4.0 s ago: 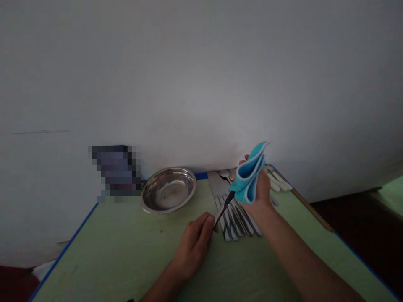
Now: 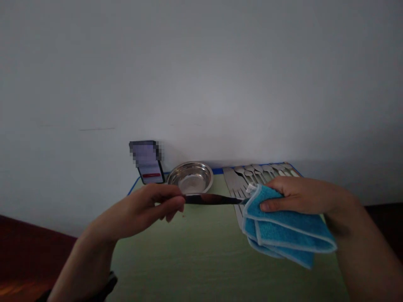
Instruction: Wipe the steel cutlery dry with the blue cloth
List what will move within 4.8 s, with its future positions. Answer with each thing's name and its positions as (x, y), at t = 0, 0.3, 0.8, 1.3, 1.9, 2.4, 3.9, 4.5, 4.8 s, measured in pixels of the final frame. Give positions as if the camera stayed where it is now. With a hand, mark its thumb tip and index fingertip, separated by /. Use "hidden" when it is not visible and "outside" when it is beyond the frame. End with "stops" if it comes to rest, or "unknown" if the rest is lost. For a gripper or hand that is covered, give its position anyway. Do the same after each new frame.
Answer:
blue cloth with white trim: (262, 226) (266, 235) (283, 221) (275, 222) (276, 221) (278, 220) (264, 218) (273, 216) (273, 216)
steel table knife: (239, 201) (241, 209) (238, 192) (235, 191) (235, 192) (236, 191) (230, 194) (239, 192) (239, 191)
left hand: (184, 201)/(178, 216) (216, 214)/(208, 227) (188, 179)/(181, 196) (192, 179)/(191, 184) (180, 183)/(186, 184) (176, 181)/(174, 193) (182, 188)/(178, 203) (201, 196)/(205, 194) (198, 193)/(204, 193)

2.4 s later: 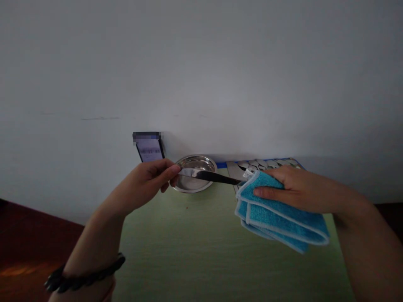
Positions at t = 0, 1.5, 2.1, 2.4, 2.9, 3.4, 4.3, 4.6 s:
blue cloth with white trim: (280, 211) (266, 209) (275, 207) (275, 208) (276, 209) (276, 209) (282, 211) (281, 208)
steel table knife: (238, 182) (232, 185) (241, 183) (241, 182) (242, 183) (241, 184) (246, 185) (247, 186)
left hand: (179, 171)/(176, 183) (185, 177)/(180, 192) (204, 185)/(207, 183) (200, 182)/(206, 183) (201, 184)/(204, 186) (200, 184)/(206, 186) (203, 187)/(207, 187) (207, 190)/(210, 192)
right hand: (256, 192)/(262, 197) (248, 195)/(254, 195) (254, 193)/(261, 198) (254, 192)/(264, 199) (255, 194)/(264, 200) (255, 193)/(265, 201) (257, 195)/(262, 202) (259, 194)/(258, 200)

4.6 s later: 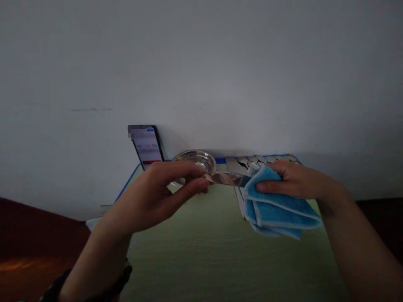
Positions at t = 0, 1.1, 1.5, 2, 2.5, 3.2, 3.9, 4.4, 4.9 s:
blue cloth with white trim: (278, 203) (269, 201) (267, 204) (261, 204) (260, 212) (258, 213) (258, 219) stops
steel table knife: (246, 181) (234, 175) (230, 178) (225, 172) (222, 176) (219, 177) stops
left hand: (205, 185)/(208, 186) (184, 169)/(189, 173) (178, 177)/(184, 173) (202, 169)/(203, 169) (212, 179)/(212, 179) (213, 181)/(214, 181) (216, 186)/(220, 183) stops
right hand: (257, 189)/(256, 195) (252, 189)/(258, 192) (247, 188)/(256, 191) (244, 184)/(251, 187) (242, 190)/(246, 189) (238, 193)/(247, 196) (238, 196)/(243, 198) (238, 195)/(242, 199) (238, 196)/(245, 202)

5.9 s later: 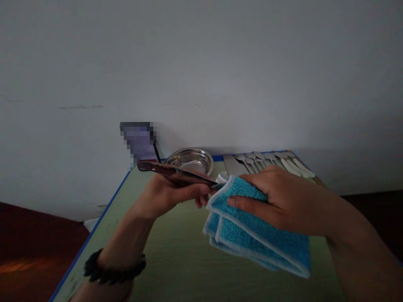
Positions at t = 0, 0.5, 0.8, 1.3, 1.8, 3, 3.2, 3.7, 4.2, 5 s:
blue cloth with white trim: (256, 226) (260, 227) (260, 228) (252, 228) (258, 216) (267, 207) (281, 206) (281, 215) (273, 170) (234, 155)
steel table knife: (211, 183) (209, 184) (211, 183) (209, 181) (209, 177) (217, 172) (206, 166) (200, 166) (183, 155) (223, 192)
left hand: (210, 192)/(214, 189) (200, 189)/(206, 188) (204, 188)/(209, 185) (206, 189)/(210, 186) (202, 181)/(205, 182) (217, 167)/(212, 184) (207, 162)/(204, 181) (199, 159)/(201, 177) (175, 126)/(188, 138) (236, 185)/(240, 200)
right hand: (232, 202)/(240, 206) (233, 202)/(244, 206) (234, 201)/(243, 207) (229, 202)/(236, 206) (238, 198)/(252, 202) (246, 193)/(246, 188) (253, 187)/(247, 185) (249, 189)/(247, 195) (283, 147)/(274, 164) (250, 137)/(235, 145)

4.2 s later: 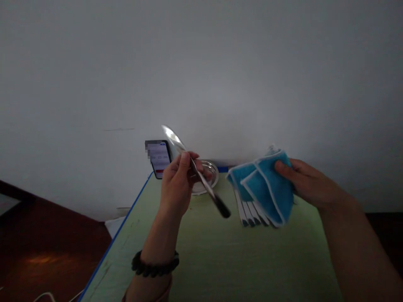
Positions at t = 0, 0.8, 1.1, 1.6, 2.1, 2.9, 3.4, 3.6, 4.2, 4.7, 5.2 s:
blue cloth with white trim: (264, 185) (234, 171) (271, 151) (276, 166) (294, 160) (297, 159) (275, 159) (278, 161) (288, 164) (249, 161) (279, 150)
steel table knife: (196, 171) (225, 200) (251, 179) (260, 184) (266, 181) (266, 180) (257, 177) (256, 175) (260, 191) (250, 186) (249, 175)
left hand: (192, 152)/(200, 159) (235, 195)/(238, 206) (241, 194)/(240, 212) (256, 200)/(250, 214) (252, 203)/(239, 221) (251, 207)/(238, 228) (243, 188)/(240, 201) (241, 183)/(241, 200) (259, 223)/(245, 225) (251, 204)/(238, 213) (232, 194)/(224, 191)
right hand: (270, 167)/(266, 179) (245, 158)/(236, 163) (280, 141)/(270, 145) (271, 154)/(274, 162) (294, 147)/(296, 160) (289, 149)/(292, 152) (272, 150)/(273, 156) (277, 151)/(279, 156) (288, 148)/(282, 150) (264, 153)/(256, 155) (288, 148)/(283, 144)

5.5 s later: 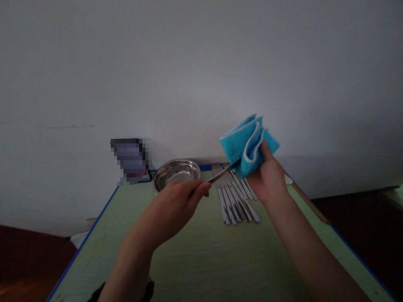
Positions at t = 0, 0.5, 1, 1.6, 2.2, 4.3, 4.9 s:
blue cloth with white trim: (248, 145) (254, 144) (249, 145) (215, 164) (223, 165) hidden (265, 157)
steel table knife: (229, 169) (225, 178) (215, 178) (212, 170) (223, 184) (231, 180) (238, 177)
left hand: (212, 188)/(209, 198) (205, 193)/(194, 217) (193, 188)/(186, 210) (199, 186)/(197, 202) (221, 207)/(216, 220) (222, 198)/(215, 214) (221, 192)/(218, 211)
right hand: (262, 141)/(253, 139) (266, 140)/(256, 136) (263, 141)/(255, 139) (232, 152)/(220, 149) (235, 157)/(224, 157) unknown

